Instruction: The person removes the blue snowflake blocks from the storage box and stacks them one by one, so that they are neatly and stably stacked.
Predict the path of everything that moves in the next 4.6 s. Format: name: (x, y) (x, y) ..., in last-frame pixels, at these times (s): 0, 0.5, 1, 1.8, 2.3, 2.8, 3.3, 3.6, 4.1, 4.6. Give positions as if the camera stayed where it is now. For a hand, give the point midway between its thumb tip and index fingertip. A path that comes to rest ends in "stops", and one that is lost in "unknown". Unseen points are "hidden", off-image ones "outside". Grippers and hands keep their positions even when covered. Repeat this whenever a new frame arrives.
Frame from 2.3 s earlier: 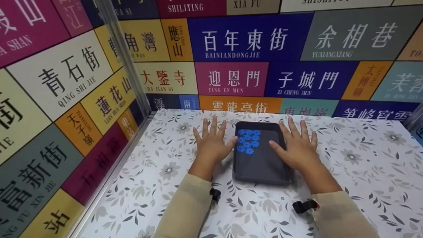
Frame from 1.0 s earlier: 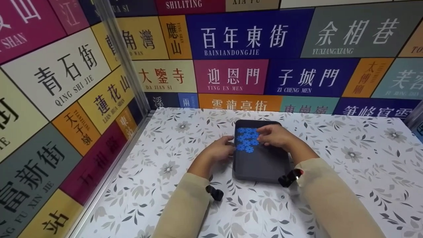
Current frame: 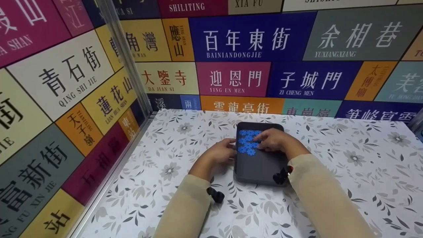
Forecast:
blue snowflake block: (256, 145) (257, 145) (258, 136) (293, 142) (300, 147) stops
right hand: (259, 142) (262, 143) (265, 133) (299, 137) (306, 142) (307, 143) (308, 142) (308, 141) (308, 140) (300, 130)

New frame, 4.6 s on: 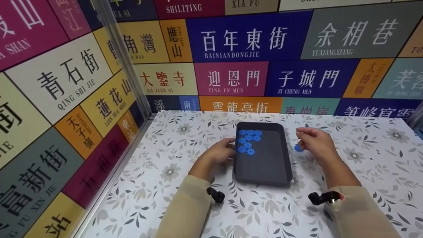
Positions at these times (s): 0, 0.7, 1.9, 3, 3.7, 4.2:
blue snowflake block: (256, 138) (256, 138) (256, 138) (256, 140) (257, 138) (274, 126)
right hand: (299, 129) (261, 129) (261, 132) (261, 136) (261, 132) (279, 120)

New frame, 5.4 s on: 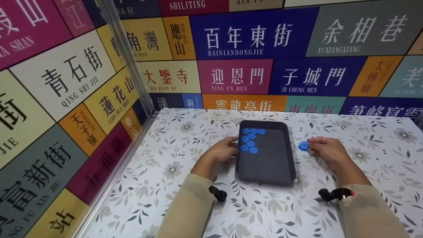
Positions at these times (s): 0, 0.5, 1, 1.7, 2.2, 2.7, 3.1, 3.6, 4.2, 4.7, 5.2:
right hand: (310, 139) (310, 141) (310, 140) (304, 132) (280, 125) (274, 119) (268, 117) (267, 118) (265, 126) (265, 129) (265, 130)

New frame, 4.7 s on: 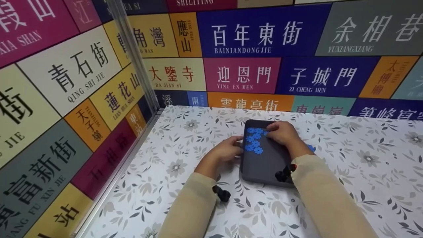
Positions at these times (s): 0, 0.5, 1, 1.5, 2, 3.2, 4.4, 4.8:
blue snowflake block: (266, 133) (269, 133) (268, 132) (266, 123) (274, 119) (309, 145) (309, 149) (308, 149)
right hand: (271, 129) (270, 130) (271, 127) (271, 116) (281, 113) (315, 138) (318, 140) (312, 134)

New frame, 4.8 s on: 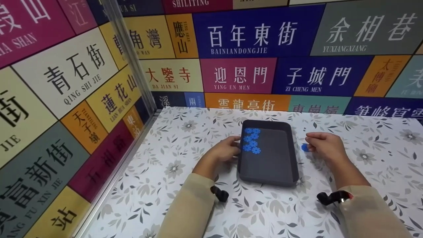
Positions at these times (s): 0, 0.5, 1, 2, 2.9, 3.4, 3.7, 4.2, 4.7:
blue snowflake block: (256, 150) (256, 150) (256, 150) (256, 150) (256, 151) (257, 151) (258, 150) (258, 142) (290, 131)
right hand: (309, 133) (291, 132) (275, 131) (260, 141) (261, 147) (261, 148) (262, 148) (262, 136) (296, 125)

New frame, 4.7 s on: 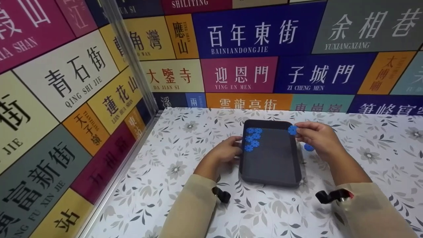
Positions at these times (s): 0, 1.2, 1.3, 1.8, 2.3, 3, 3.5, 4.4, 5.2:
blue snowflake block: (292, 130) (309, 146) stops
right hand: (299, 124) (316, 139) (316, 139) (315, 136) (303, 128) (271, 120) (265, 120) (260, 140) (262, 140)

